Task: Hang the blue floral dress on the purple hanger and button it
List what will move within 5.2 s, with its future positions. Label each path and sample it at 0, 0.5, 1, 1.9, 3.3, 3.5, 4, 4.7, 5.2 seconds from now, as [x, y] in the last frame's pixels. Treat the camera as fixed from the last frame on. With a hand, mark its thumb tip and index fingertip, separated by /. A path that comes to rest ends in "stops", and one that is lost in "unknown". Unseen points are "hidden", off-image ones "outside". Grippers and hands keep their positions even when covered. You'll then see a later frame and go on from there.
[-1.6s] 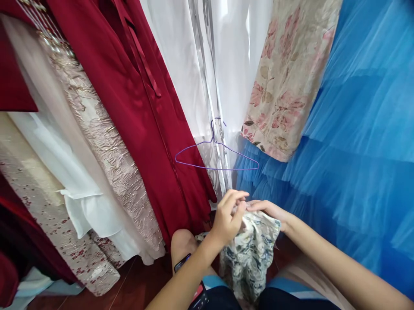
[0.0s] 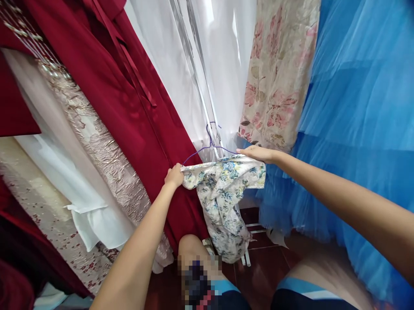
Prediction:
blue floral dress: [223, 198] [227, 205] [233, 202] [230, 198] [191, 248] [219, 246] [212, 254] [227, 206] [230, 208]
purple wire hanger: [212, 152] [212, 154] [217, 147] [210, 143] [201, 191] [205, 203] [207, 203] [208, 146] [207, 158]
left hand: [183, 175]/[183, 171] [190, 158]/[189, 155] [192, 167]/[189, 164] [163, 175]/[175, 174] unknown
right hand: [235, 153]/[243, 162] [237, 150]/[235, 167] [245, 156]/[240, 158] [264, 136]/[257, 141] [248, 185]/[246, 181] [245, 185]/[247, 191] [259, 180]/[259, 186] [258, 143]/[262, 153] [266, 156]/[262, 161]

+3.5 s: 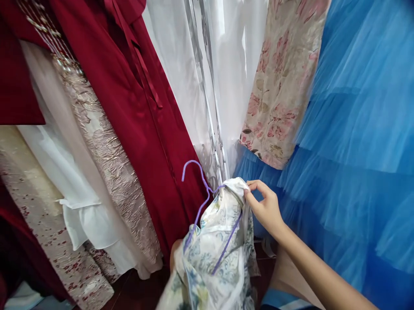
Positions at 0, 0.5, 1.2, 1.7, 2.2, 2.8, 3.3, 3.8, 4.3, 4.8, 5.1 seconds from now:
blue floral dress: [215, 254] [206, 261] [224, 213] [227, 214] [231, 213] [232, 210] [230, 198] [231, 197] [233, 205] [227, 204] [234, 206]
purple wire hanger: [208, 209] [208, 209] [212, 153] [209, 163] [220, 161] [224, 153] stops
right hand: [245, 193]/[246, 199] [258, 189]/[257, 195] [260, 152]/[263, 162] [266, 166]/[262, 170] [273, 179]/[268, 183] [236, 206]/[240, 203] [234, 199]/[234, 202] [229, 214]/[233, 222] [226, 167]/[229, 173] [233, 162]/[233, 167] [232, 169]/[233, 175]

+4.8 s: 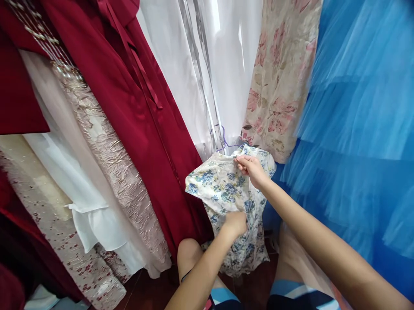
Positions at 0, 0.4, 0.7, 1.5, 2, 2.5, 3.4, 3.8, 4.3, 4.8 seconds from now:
blue floral dress: [232, 200] [239, 201] [240, 200] [256, 196] [263, 198] [267, 239] [224, 223] [219, 204] [218, 205] [222, 217]
purple wire hanger: [226, 146] [226, 146] [226, 146] [226, 146] [226, 146] [226, 146] [226, 146] [226, 146] [225, 162] [228, 161]
right hand: [236, 158]/[236, 163] [235, 165]/[237, 171] [231, 173]/[237, 178] [244, 203]/[249, 210] [253, 208]/[253, 207] [258, 190]/[254, 209] [253, 184]/[241, 166] [251, 189]/[238, 173] [246, 189]/[237, 172] [246, 190]/[237, 172]

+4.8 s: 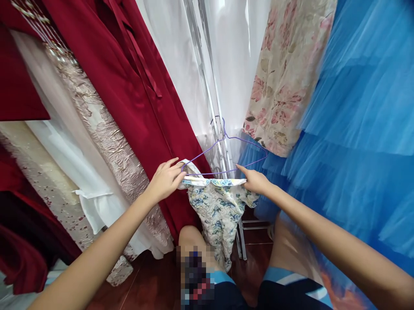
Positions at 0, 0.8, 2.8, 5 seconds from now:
blue floral dress: [219, 208] [231, 205] [241, 192] [221, 205]
purple wire hanger: [225, 152] [234, 148] [225, 140] [213, 149]
left hand: [185, 175]/[187, 171] [206, 156]/[207, 155] [204, 157]/[207, 155] [226, 239]/[220, 229]
right hand: [244, 183]/[237, 165] [260, 177]/[250, 159] [279, 142]/[269, 157] [241, 226]/[241, 224]

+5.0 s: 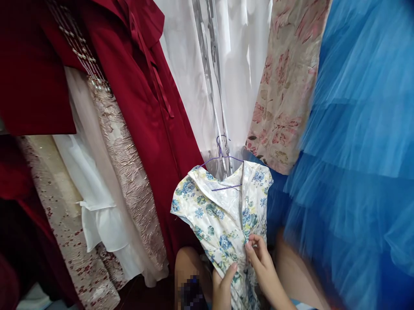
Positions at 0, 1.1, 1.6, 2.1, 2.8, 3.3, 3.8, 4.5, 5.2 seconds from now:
blue floral dress: [226, 222] [225, 211] [227, 211] [231, 217] [231, 202] [252, 250] [259, 274] [251, 222] [239, 217]
left hand: [231, 261]/[224, 250] [241, 242]/[247, 235] [241, 247]/[249, 243] [225, 167]/[227, 170] [175, 173]/[176, 172] [226, 197]/[227, 199] [266, 234]/[273, 226] [233, 202]/[235, 206] [202, 217]/[201, 219]
right hand: [247, 246]/[247, 244] [232, 196]/[232, 207] [229, 163]/[228, 172] [229, 171]/[228, 180] [235, 206]/[235, 215] [249, 216]/[248, 229] [250, 222]/[244, 229] [249, 160]/[252, 161] [242, 162]/[244, 165]

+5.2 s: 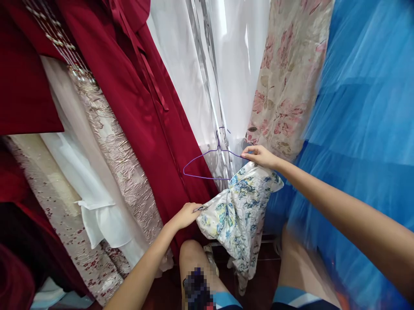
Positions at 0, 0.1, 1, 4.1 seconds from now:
blue floral dress: [239, 211] [239, 208] [232, 203] [228, 218]
purple wire hanger: [217, 162] [218, 162] [220, 156] [227, 158]
left hand: [203, 212]/[201, 214] [196, 204]/[195, 207] [191, 168]/[190, 169] [207, 238]/[204, 234]
right hand: [241, 155]/[244, 158] [239, 156]/[244, 160] [262, 162]/[261, 165] [277, 162]/[273, 169]

